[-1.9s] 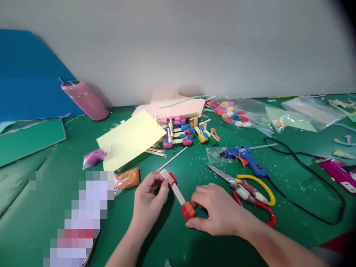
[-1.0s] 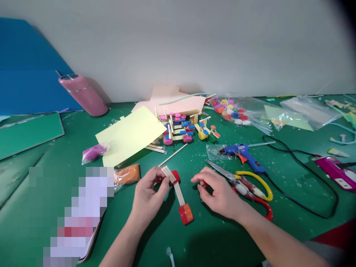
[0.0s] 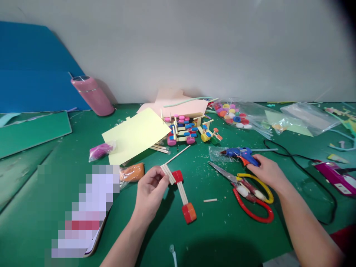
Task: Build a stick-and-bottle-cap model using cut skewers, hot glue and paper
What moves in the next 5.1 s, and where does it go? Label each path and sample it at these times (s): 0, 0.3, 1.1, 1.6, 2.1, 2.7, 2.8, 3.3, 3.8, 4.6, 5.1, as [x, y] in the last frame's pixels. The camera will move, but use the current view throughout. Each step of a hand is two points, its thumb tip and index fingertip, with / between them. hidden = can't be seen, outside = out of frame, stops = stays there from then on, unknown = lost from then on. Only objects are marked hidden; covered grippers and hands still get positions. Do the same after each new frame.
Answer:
blue hot glue gun: [245, 154] [261, 147] [238, 149] [250, 144] [290, 133] [294, 133] [291, 134] [257, 142] [235, 146] [211, 175] [209, 177]
short panel of cut skewers: [168, 174] [170, 175] [198, 157] [209, 157] [227, 157] [230, 161] [228, 160] [162, 171] [179, 189] [197, 214] [198, 214]
small clear plastic bag: [220, 154] [233, 139] [206, 149] [211, 147] [218, 151] [226, 155] stops
left hand: [170, 175]/[168, 179] [172, 176]/[171, 180] [198, 160]/[197, 162] [208, 161]/[208, 165] [227, 160]/[226, 163] [228, 163]/[229, 167] [224, 165]/[227, 168] [163, 175]/[162, 177] [177, 196]/[182, 195] [189, 214]/[198, 211] [190, 216]/[199, 214]
right hand: [248, 165]/[249, 162] [258, 160]/[256, 160] [237, 161]/[234, 163] [248, 156]/[243, 155] [283, 146]/[276, 141] [284, 146]/[277, 142] [282, 147]/[276, 145] [251, 161]/[248, 153] [235, 165]/[231, 157] [222, 193]/[210, 178] [221, 194]/[209, 180]

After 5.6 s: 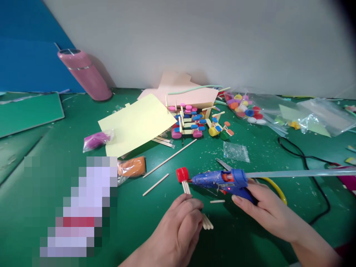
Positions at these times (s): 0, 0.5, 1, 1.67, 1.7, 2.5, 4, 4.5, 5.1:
right hand: [234, 199]/[222, 183] [231, 197]/[218, 185] [231, 197]/[219, 187] [230, 196]/[218, 187] [230, 196]/[218, 187] [232, 198]/[221, 191] [231, 199]/[227, 200] [231, 198]/[223, 197] [232, 197]/[221, 189]

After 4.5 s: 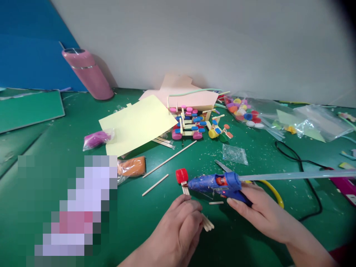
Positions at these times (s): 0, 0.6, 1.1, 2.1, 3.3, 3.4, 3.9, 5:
right hand: [230, 199]/[223, 198] [231, 198]/[220, 190] [231, 198]/[221, 191] [231, 198]/[220, 191] [233, 198]/[223, 191] [233, 198]/[223, 190] [233, 198]/[223, 191] [228, 196]/[218, 188]

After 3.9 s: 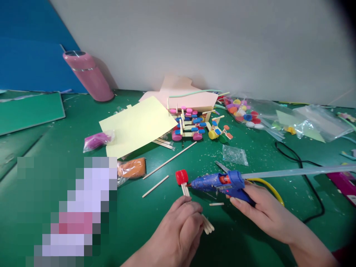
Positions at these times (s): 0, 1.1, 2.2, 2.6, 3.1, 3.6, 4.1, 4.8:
blue hot glue gun: [223, 182] [219, 182] [220, 182] [223, 181] [223, 181] [224, 179] [232, 164] [248, 150]
short panel of cut skewers: [208, 226] [208, 227] [208, 226] [208, 227] [208, 227] [207, 226] [207, 226] [201, 219]
right hand: [233, 199]/[224, 192] [228, 197]/[218, 189] [230, 199]/[223, 196] [233, 198]/[223, 190] [233, 198]/[223, 190] [234, 195]/[226, 192] [237, 181]/[234, 172] [254, 159]/[251, 155]

